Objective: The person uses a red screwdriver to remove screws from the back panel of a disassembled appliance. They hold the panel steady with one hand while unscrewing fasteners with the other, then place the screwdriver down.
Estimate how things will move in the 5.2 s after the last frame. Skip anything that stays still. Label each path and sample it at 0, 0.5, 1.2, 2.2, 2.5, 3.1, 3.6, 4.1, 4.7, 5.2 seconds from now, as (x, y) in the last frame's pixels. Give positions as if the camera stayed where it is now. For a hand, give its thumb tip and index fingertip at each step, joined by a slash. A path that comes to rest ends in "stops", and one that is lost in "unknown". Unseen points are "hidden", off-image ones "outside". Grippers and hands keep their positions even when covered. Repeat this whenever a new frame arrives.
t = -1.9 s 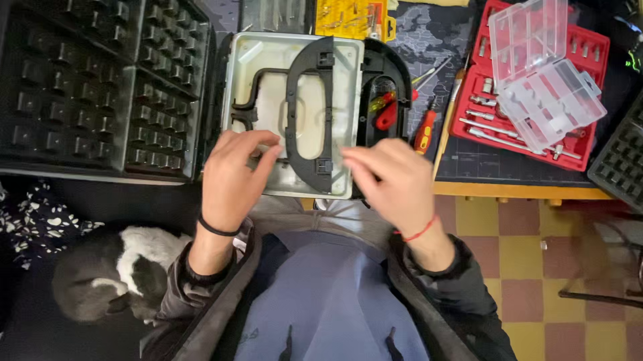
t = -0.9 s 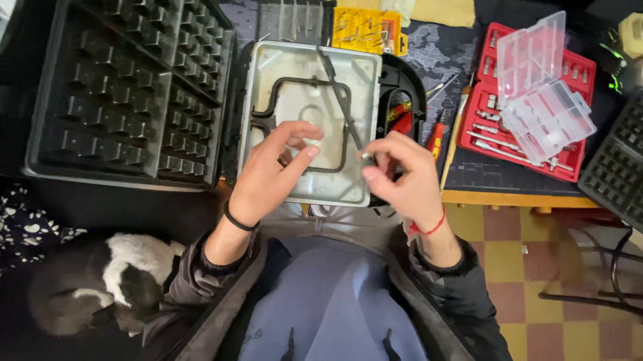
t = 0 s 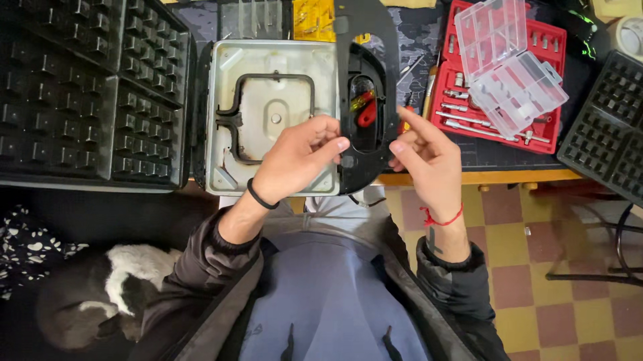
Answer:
black plastic handle cover: (368, 92) (378, 101) (366, 108) (365, 113) (365, 114) (365, 114) (365, 112) (365, 114) (366, 114) (367, 106)
left hand: (341, 141)/(345, 140) (346, 137)/(356, 129) (346, 151)/(340, 124) (345, 147)/(341, 116) (352, 149)/(345, 113) (344, 146)/(347, 115) (336, 157)/(344, 151) (338, 161)/(351, 148) (340, 144)/(344, 124) (337, 143)/(341, 122)
right hand: (394, 144)/(400, 115) (396, 144)/(402, 115) (381, 149)/(391, 124) (374, 147)/(390, 118) (381, 142)/(390, 112) (380, 151)/(391, 113) (359, 191)/(358, 177) (366, 179)/(367, 146) (374, 173)/(387, 119) (377, 170)/(392, 117)

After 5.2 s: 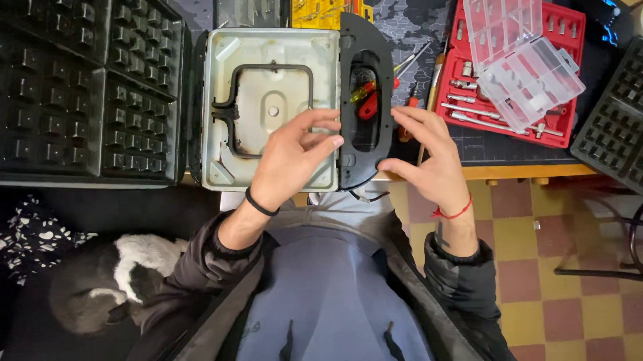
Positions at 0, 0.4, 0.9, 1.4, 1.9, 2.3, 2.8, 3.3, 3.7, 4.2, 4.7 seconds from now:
black plastic handle cover: (366, 101) (349, 96) (304, 82) (293, 92) (304, 96) (325, 96) (354, 99) (365, 106) stops
left hand: (335, 141)/(339, 118) (325, 137)/(316, 92) (287, 132)/(276, 83) (276, 136)/(265, 89) (282, 139)/(275, 94) (300, 136)/(295, 90) (329, 141)/(324, 90) (346, 147)/(337, 97) (350, 147)/(339, 104) (353, 146)/(344, 112) (353, 146)/(348, 108)
right hand: (376, 168)/(392, 114) (359, 170)/(377, 111) (355, 164)/(363, 120) (348, 196)/(350, 188) (348, 191)/(350, 191) (403, 176)/(397, 176) (403, 158)/(404, 158) (372, 177)/(387, 126) (373, 165)/(388, 122) (356, 191)/(361, 153) (364, 179)/(370, 136)

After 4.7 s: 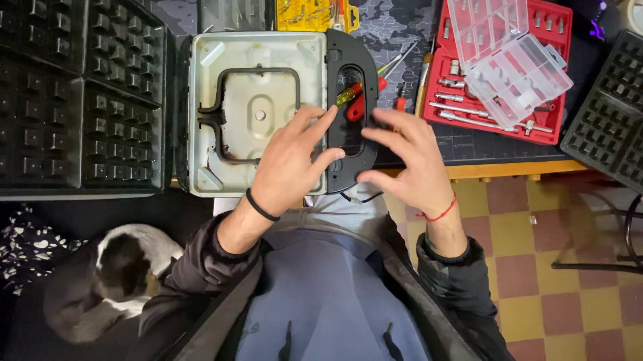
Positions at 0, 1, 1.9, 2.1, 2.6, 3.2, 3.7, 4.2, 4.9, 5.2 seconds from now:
left hand: (342, 146)/(336, 108) (330, 145)/(335, 131) (330, 171)/(327, 168) (330, 167)/(329, 163) (331, 172)/(330, 164) (346, 191)/(347, 156) (346, 189)/(347, 155) (348, 194)/(351, 160) (354, 183)/(347, 155) (352, 182)/(347, 157)
right hand: (354, 179)/(359, 136) (339, 189)/(340, 159) (343, 190)/(345, 168) (345, 180)/(346, 162) (338, 190)/(343, 169) (386, 129)/(387, 115) (376, 126)/(382, 104) (380, 104)/(383, 80) (372, 94)/(373, 73) (377, 92)/(374, 72)

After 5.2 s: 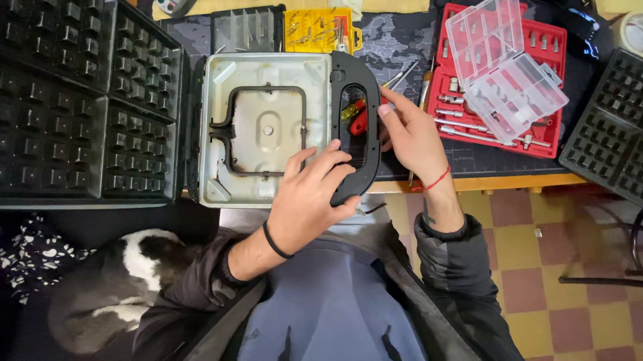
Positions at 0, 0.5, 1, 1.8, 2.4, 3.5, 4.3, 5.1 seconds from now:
left hand: (357, 194)/(352, 171) (359, 194)/(353, 170) (358, 192)/(359, 161) (351, 211)/(340, 123) (346, 227)/(353, 155) (355, 195)/(340, 135) (348, 191)/(340, 134) (348, 175)/(343, 130)
right hand: (381, 109)/(378, 91) (382, 113)/(379, 96) (379, 114)/(380, 92) (378, 129)/(383, 94) (394, 126)/(394, 103) (361, 68)/(363, 66) (350, 64)/(357, 82) (355, 65)/(352, 78)

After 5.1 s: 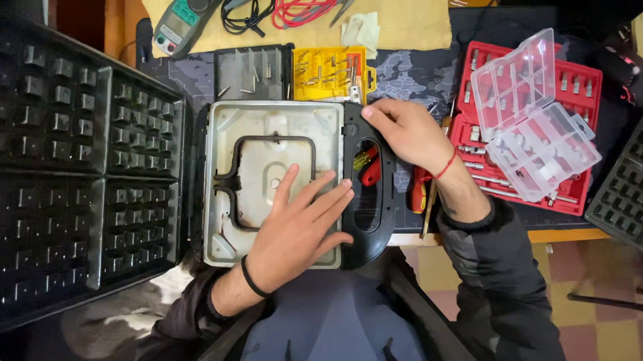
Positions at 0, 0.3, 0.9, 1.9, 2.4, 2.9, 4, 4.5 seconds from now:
left hand: (357, 237)/(353, 190) (356, 237)/(352, 190) (367, 277)/(384, 229) (360, 279)/(378, 231) (360, 273)/(355, 241) (358, 259)/(358, 243) (352, 230)/(353, 229) (345, 218)/(337, 216)
right hand: (367, 109)/(363, 119) (364, 117)/(365, 122) (367, 111)/(375, 126) (384, 106)/(395, 116) (378, 246)/(377, 234) (377, 240)/(379, 238) (437, 219)/(437, 218) (436, 207)/(438, 209)

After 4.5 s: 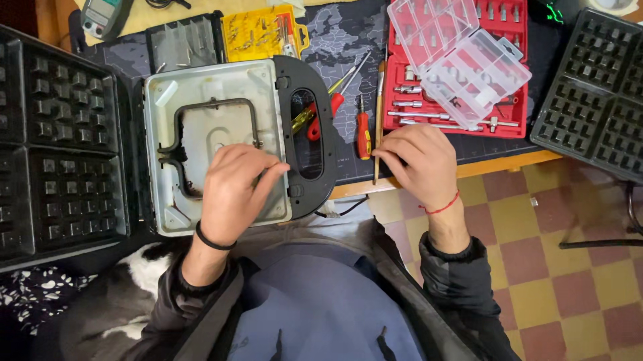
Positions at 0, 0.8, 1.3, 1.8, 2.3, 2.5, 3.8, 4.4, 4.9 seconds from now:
large red screwdriver: (327, 114) (327, 114) (327, 114) (327, 114) (349, 109) (354, 121) (612, 107) (569, 103) (569, 78)
left hand: (285, 167)/(277, 167) (285, 175)/(294, 161) (286, 177)/(295, 163) (287, 178)/(294, 163) (287, 178)/(294, 164) (286, 178)/(293, 163) (316, 199)/(317, 169) (315, 180)/(318, 163) (313, 164)/(316, 153)
right hand: (377, 147)/(379, 148) (406, 138)/(395, 137) (397, 146)/(387, 146) (380, 132)/(371, 130) (362, 114)/(345, 108) (359, 127)/(339, 126) outside (595, 117)/(633, 92) (606, 88)/(634, 73)

